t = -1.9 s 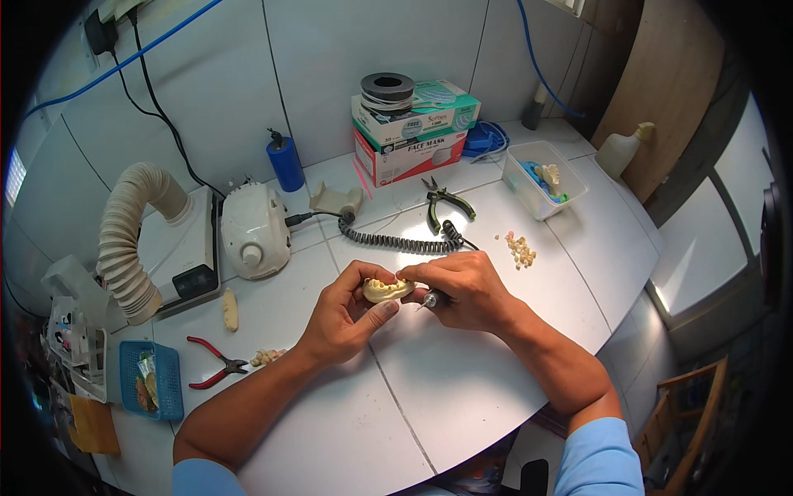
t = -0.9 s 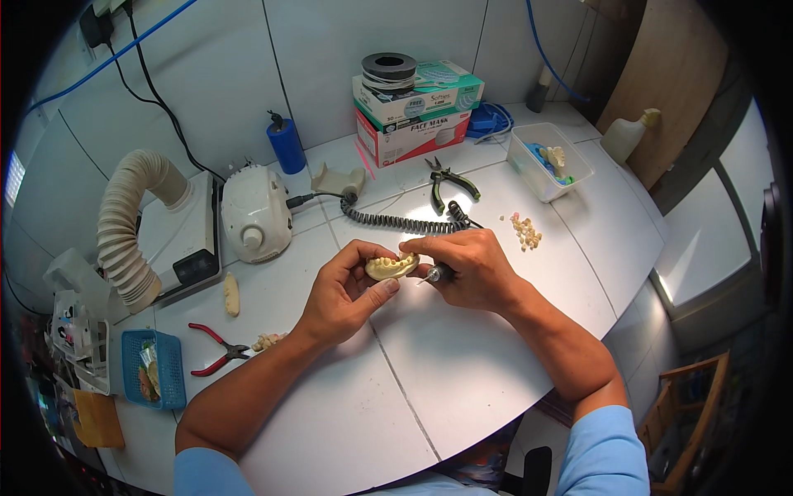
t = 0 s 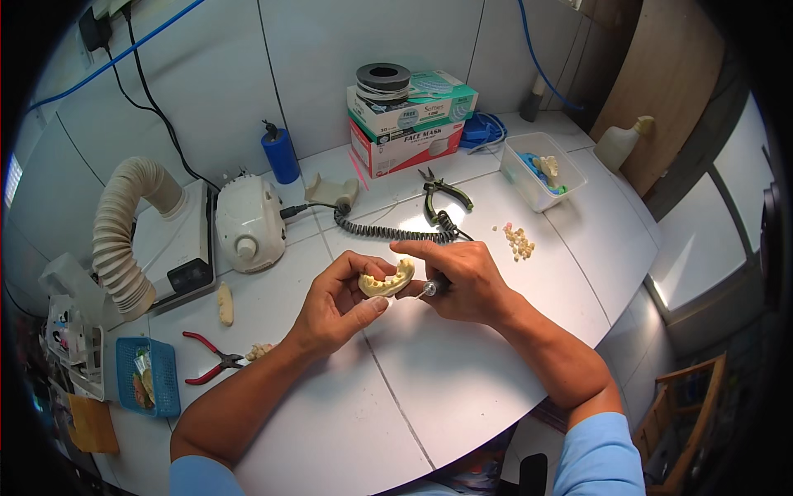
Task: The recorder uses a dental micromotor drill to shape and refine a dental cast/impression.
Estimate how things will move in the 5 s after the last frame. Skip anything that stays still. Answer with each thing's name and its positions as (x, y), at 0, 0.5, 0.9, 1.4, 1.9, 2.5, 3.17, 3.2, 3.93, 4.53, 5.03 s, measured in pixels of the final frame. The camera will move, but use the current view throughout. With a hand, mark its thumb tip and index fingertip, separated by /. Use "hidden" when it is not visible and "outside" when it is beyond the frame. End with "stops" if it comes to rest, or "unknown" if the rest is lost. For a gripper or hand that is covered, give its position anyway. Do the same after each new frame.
yellow dental cast: (388, 284) (386, 285) (375, 293) (377, 283) (374, 274) (369, 282) (375, 280) stops
micromotor drill handpiece with coiled cord: (439, 284) (435, 281) (415, 299) (421, 280) (437, 267) (439, 274) (442, 271) (441, 272) (443, 276) stops
left hand: (385, 305)/(378, 281) (394, 310)/(379, 274) (385, 311)/(374, 289) (379, 304)/(368, 288) (393, 301)/(369, 236) (395, 292)/(380, 257) (398, 296)/(379, 261) stops
right hand: (410, 289)/(395, 247) (404, 289)/(400, 260) (393, 298)/(406, 281) (384, 295)/(411, 263) (421, 275)/(427, 267) (416, 277)/(425, 273) (417, 275)/(429, 272) (417, 276)/(429, 273) (418, 278)/(431, 279) (417, 280)/(429, 281) (415, 283)/(429, 283)

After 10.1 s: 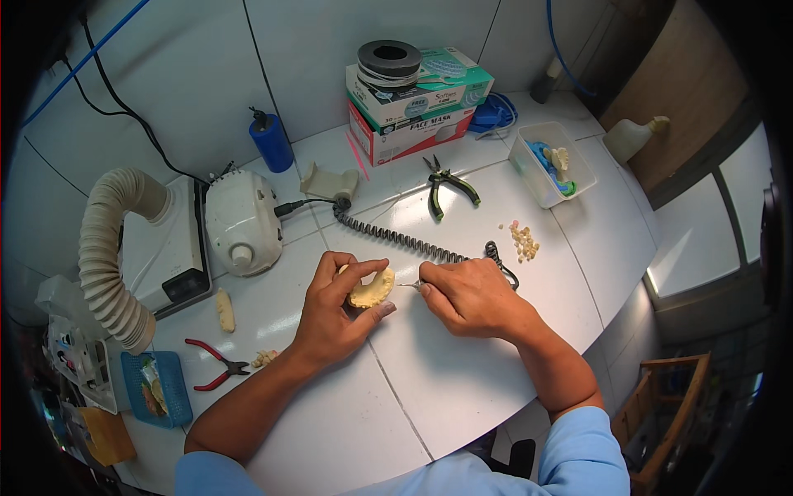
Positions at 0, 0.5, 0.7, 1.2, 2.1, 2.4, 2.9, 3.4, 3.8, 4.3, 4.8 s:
yellow dental cast: (373, 290) (371, 293) (369, 296) (373, 302) (375, 306) (376, 307) (380, 312) stops
micromotor drill handpiece with coiled cord: (451, 286) (450, 286) (451, 287) (450, 289) (450, 288) (449, 289) (450, 297) stops
left hand: (390, 311)/(382, 264) (387, 310)/(379, 267) (386, 312)/(378, 266) (395, 319)/(384, 272) (400, 322)/(384, 278) (400, 321)/(385, 278) (402, 328)/(389, 283) (398, 326)/(386, 281) (401, 329)/(388, 283) stops
right hand: (426, 290)/(437, 289) (425, 291)/(437, 289) (425, 292)/(435, 289) (422, 295)/(432, 290) (422, 293)/(433, 289) (421, 292)/(434, 291) (421, 298)/(434, 295) (420, 302)/(433, 299) stops

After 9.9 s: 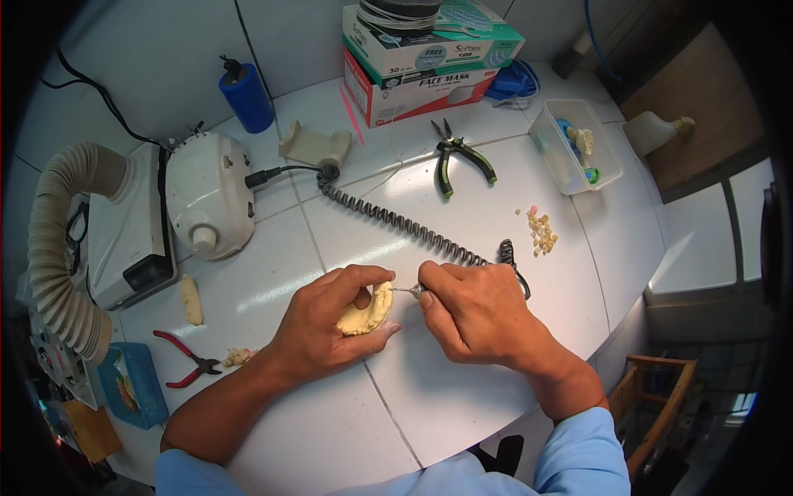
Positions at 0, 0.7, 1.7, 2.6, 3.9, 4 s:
yellow dental cast: (369, 312) (368, 298) (362, 297) stops
micromotor drill handpiece with coiled cord: (456, 293) (458, 289) (445, 275) stops
left hand: (394, 336)/(389, 277) (387, 317)/(379, 267) (382, 312)/(366, 264) stops
right hand: (425, 299)/(440, 297) (421, 297)/(433, 285) (415, 286)/(414, 273) (420, 286)/(418, 272) stops

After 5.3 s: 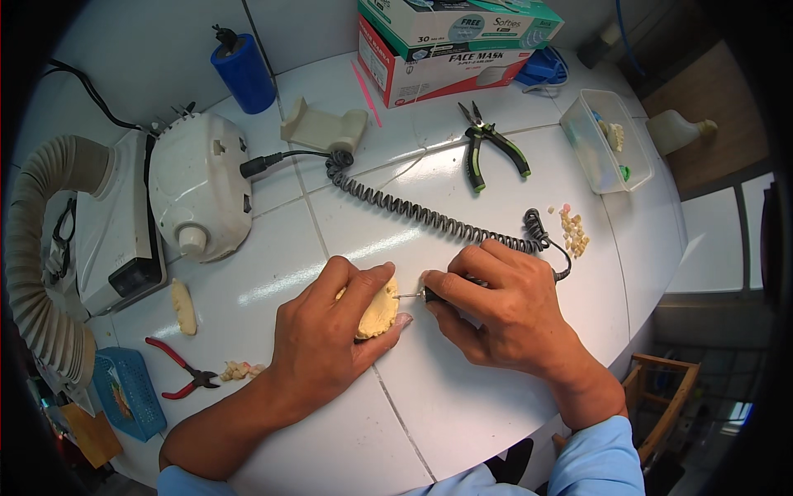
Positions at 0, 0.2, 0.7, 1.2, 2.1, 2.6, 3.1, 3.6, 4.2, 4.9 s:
yellow dental cast: (377, 309) (377, 308) (377, 309) (377, 309) (376, 310) (376, 310) (376, 311) (376, 307) (375, 294) (384, 275)
micromotor drill handpiece with coiled cord: (472, 290) (472, 290) (472, 290) (474, 286) (472, 290) (471, 288) (470, 290) (481, 272) (481, 246) (490, 252)
left hand: (394, 324)/(385, 271) (394, 322)/(386, 268) (394, 324)/(386, 271) (396, 325)/(386, 268) (394, 323)/(386, 270) (394, 324)/(386, 271) (394, 325)/(386, 270) (396, 325)/(386, 270) (411, 317)/(385, 258) (411, 297)/(393, 246)

